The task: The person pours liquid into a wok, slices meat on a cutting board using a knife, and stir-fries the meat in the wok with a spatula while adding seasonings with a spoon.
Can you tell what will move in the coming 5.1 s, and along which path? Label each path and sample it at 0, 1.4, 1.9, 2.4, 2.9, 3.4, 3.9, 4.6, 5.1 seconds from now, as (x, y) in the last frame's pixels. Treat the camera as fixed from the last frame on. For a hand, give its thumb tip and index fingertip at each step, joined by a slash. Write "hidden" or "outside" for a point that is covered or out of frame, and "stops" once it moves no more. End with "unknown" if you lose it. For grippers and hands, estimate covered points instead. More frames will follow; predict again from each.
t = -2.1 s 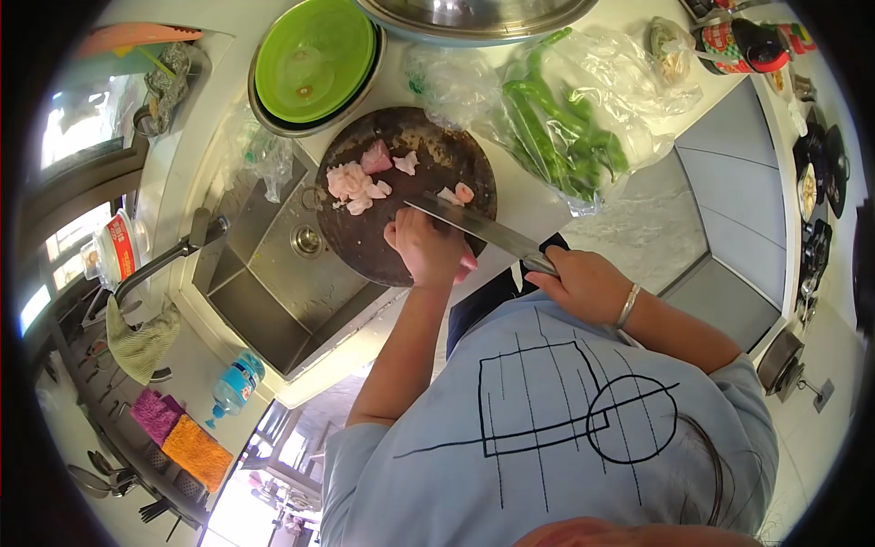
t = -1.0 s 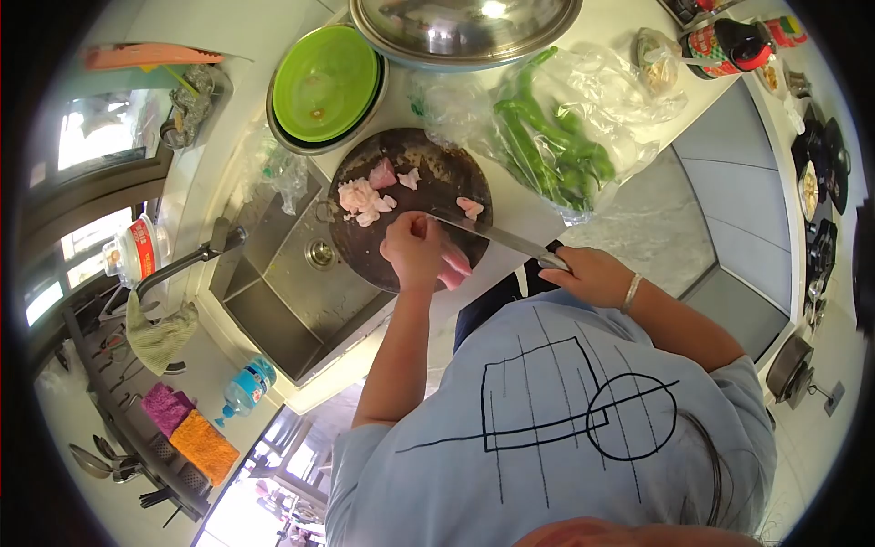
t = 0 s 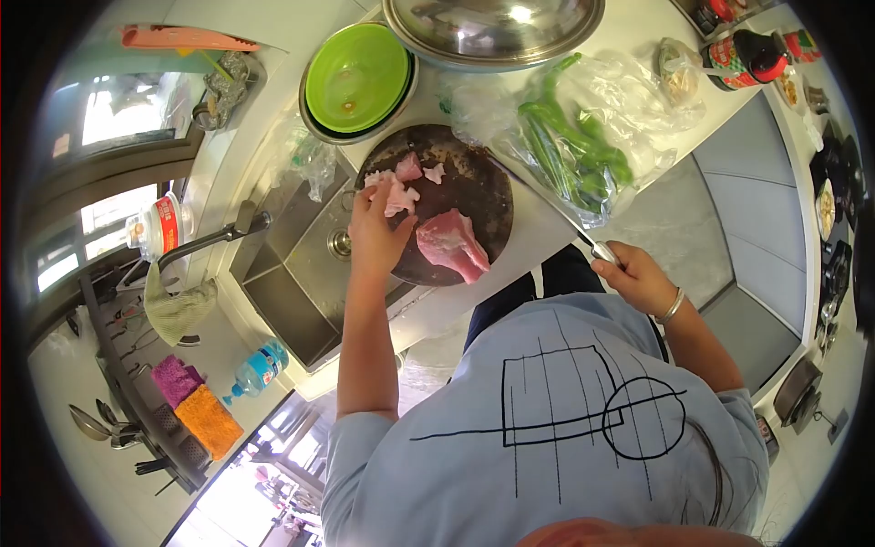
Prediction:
steel kitchen cleaver: (555, 204) (548, 210) (550, 207) (553, 206) (582, 186) (557, 203) (510, 218) (483, 231) (481, 231)
large slab of raw pork: (451, 243) (470, 227) (466, 235) (485, 193) (493, 192) (470, 185) stops
left hand: (410, 211)/(393, 190) (454, 245)/(434, 236) (464, 250)/(452, 183) (470, 236)/(444, 187) (502, 213)/(482, 171) (417, 203)/(383, 167) (390, 200)/(381, 191) (389, 192)/(375, 183) (377, 220)/(369, 214)
right hand: (594, 265)/(607, 275) (588, 270)/(600, 282) (592, 268)/(602, 279) (592, 269)/(608, 280) (610, 254)/(614, 268) (587, 269)/(599, 281) (540, 284)/(554, 291) (509, 301)/(525, 308) (506, 297)/(520, 305)

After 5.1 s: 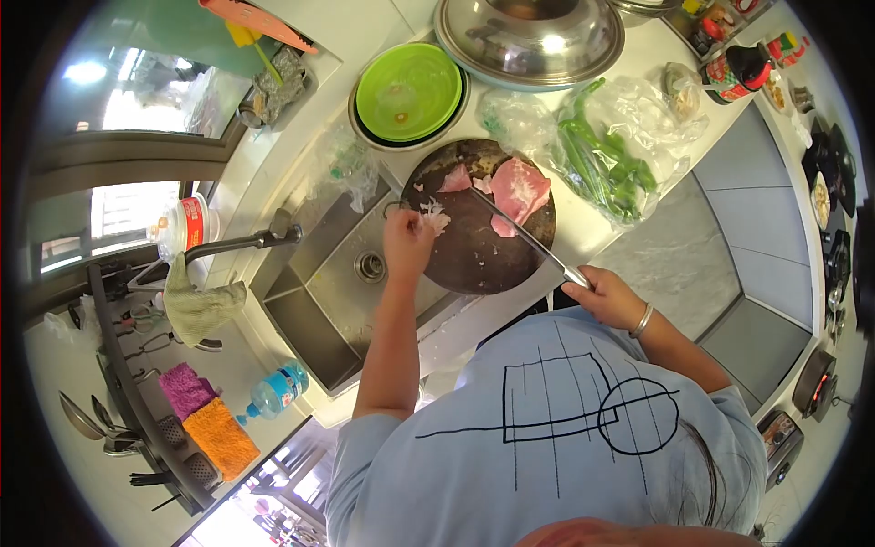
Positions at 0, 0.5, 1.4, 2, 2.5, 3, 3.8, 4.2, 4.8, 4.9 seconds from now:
steel kitchen cleaver: (528, 237) (521, 239) (486, 264) (467, 257) stops
left hand: (428, 225)/(420, 220) (424, 194)/(413, 188) (408, 227)/(407, 214) (373, 227)/(378, 223) (310, 224)/(306, 224) (266, 311)/(266, 300) (308, 266)/(304, 264) (297, 234)/(292, 224) (347, 304)/(343, 290) (338, 287)/(328, 286)
right hand: (565, 287)/(575, 297) (558, 290)/(571, 298) (528, 289)/(531, 275) (528, 269)/(524, 249) (586, 260)/(589, 247) (643, 246)/(646, 237) (664, 225)/(666, 226) (673, 234)/(675, 236) (719, 243)/(720, 241) (731, 226)/(732, 225)

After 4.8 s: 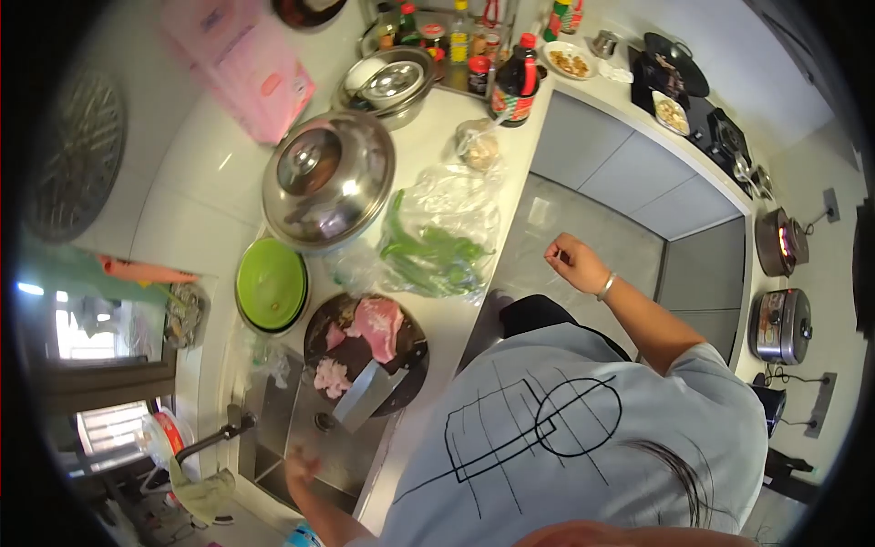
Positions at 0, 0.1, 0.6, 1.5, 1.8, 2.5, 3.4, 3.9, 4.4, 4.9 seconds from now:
crumpled white paper towel: (615, 72) (615, 72) (632, 59) (649, 60) (643, 65) (638, 70) (636, 69) (633, 68) (634, 68) (640, 62)
long metal spatula: hidden hidden (677, 84) (677, 81) (689, 80) (701, 67) (702, 64) (702, 66) (703, 59) (698, 67)
left hand: (308, 459)/(303, 449) (298, 449)/(292, 450) (451, 306)/(438, 323) (627, 83)/(629, 88) (629, 81)/(620, 84) (621, 91)/(621, 89) (623, 87)/(620, 83) (621, 81)/(619, 81) (622, 80)/(620, 78) (630, 77)/(631, 71)
right hand: (553, 258)/(555, 256) (563, 232)/(565, 231) (616, 73)/(618, 71) (689, 83)/(681, 82) (700, 80)/(695, 82) (712, 55)/(714, 55) (719, 63)/(719, 63) (717, 63)/(720, 64) (720, 64)/(718, 63) (719, 81)/(712, 74)

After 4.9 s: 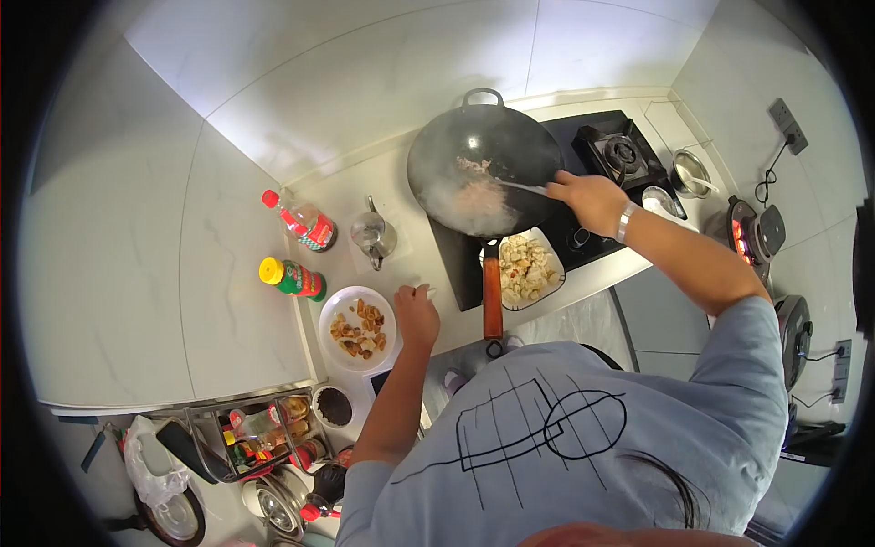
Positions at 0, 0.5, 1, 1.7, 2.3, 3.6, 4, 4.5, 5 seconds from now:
long metal spatula: (522, 186) (531, 178) (571, 210) (546, 223) stops
white seasoning spoon: hidden hidden hidden hidden hidden (167, 477) (160, 470) (161, 475) (453, 152)
batch of browned diced meat: (477, 198) (484, 180) (483, 172) (475, 172) stops
left hand: (432, 303)/(427, 287) (436, 299)/(428, 294) (433, 299)/(425, 295) (429, 301)/(426, 294) (412, 369)/(397, 349) (261, 544)/(251, 543) (256, 533)/(245, 532) (244, 525)/(235, 523) (230, 494)/(222, 486)
right hand: (577, 199)/(556, 189) (551, 197)/(557, 186) (608, 233)/(614, 220) (572, 250)/(580, 237) unknown

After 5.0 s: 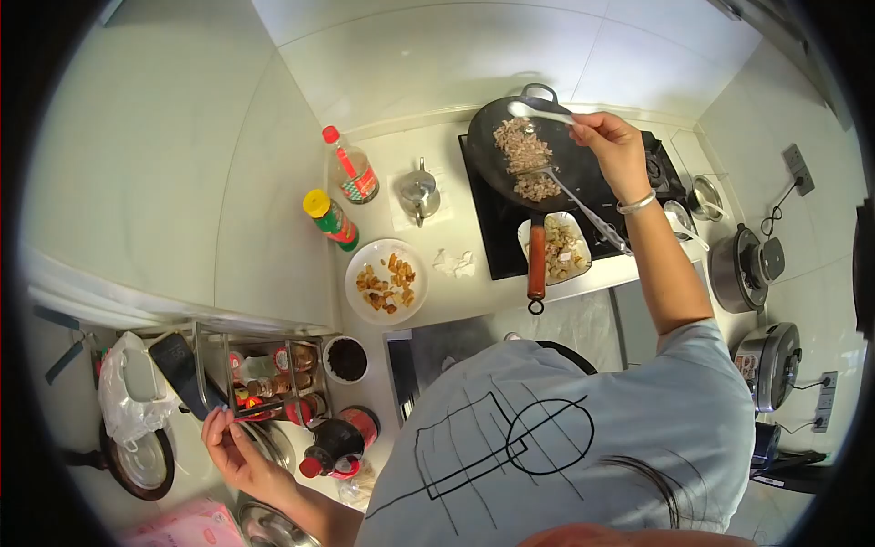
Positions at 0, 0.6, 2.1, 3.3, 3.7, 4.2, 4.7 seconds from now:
long metal spatula: (580, 204) (580, 204) hidden (594, 196) (573, 170) (600, 189) (595, 127)
white seasoning spoon: (544, 115) (571, 118) (175, 364) hidden hidden hidden hidden
left hand: (231, 427)/(223, 415) (305, 389)/(298, 375) (339, 441)/(329, 433) (434, 318)/(436, 307) (456, 305)/(456, 293) (442, 307)/(443, 295) (436, 316)/(436, 305)
right hand: (576, 128)/(570, 119) (589, 124)/(586, 119) (202, 331)/(189, 317) (630, 238)/(630, 217) (599, 205)/(601, 193) (632, 223)/(632, 209) (628, 132)/(629, 140)

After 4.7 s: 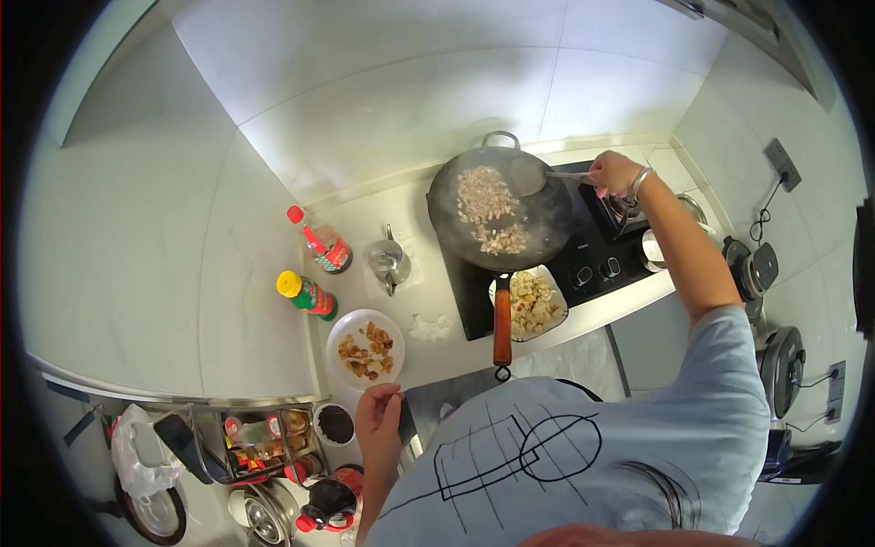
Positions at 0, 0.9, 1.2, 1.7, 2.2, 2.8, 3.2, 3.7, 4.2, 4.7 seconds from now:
long metal spatula: (554, 175) (549, 205) (573, 181) (556, 193) (548, 211) (552, 208) (537, 196) (508, 180) (574, 239) (544, 234)
batch of browned diced meat: (489, 208) (501, 226) (499, 225) (483, 212) (478, 217) (485, 206) (481, 208) (481, 208) (512, 232) (495, 224)
left hand: (396, 398)/(396, 388) (407, 393)/(408, 383) (410, 398)/(410, 388) (402, 402)/(400, 392) (410, 396)/(410, 387) (413, 396)/(413, 387) (409, 403)/(409, 394) (410, 406)/(410, 397) (412, 400)/(412, 391) (426, 392)/(425, 382)
right hand: (589, 177)/(591, 184) (584, 210)/(578, 203) (572, 146)/(580, 144) (580, 175)/(586, 164) (573, 190)/(577, 181) (565, 189)/(571, 180) (554, 179)/(551, 175) (535, 174)/(534, 172) (618, 266)/(610, 252) (570, 257)/(573, 243)

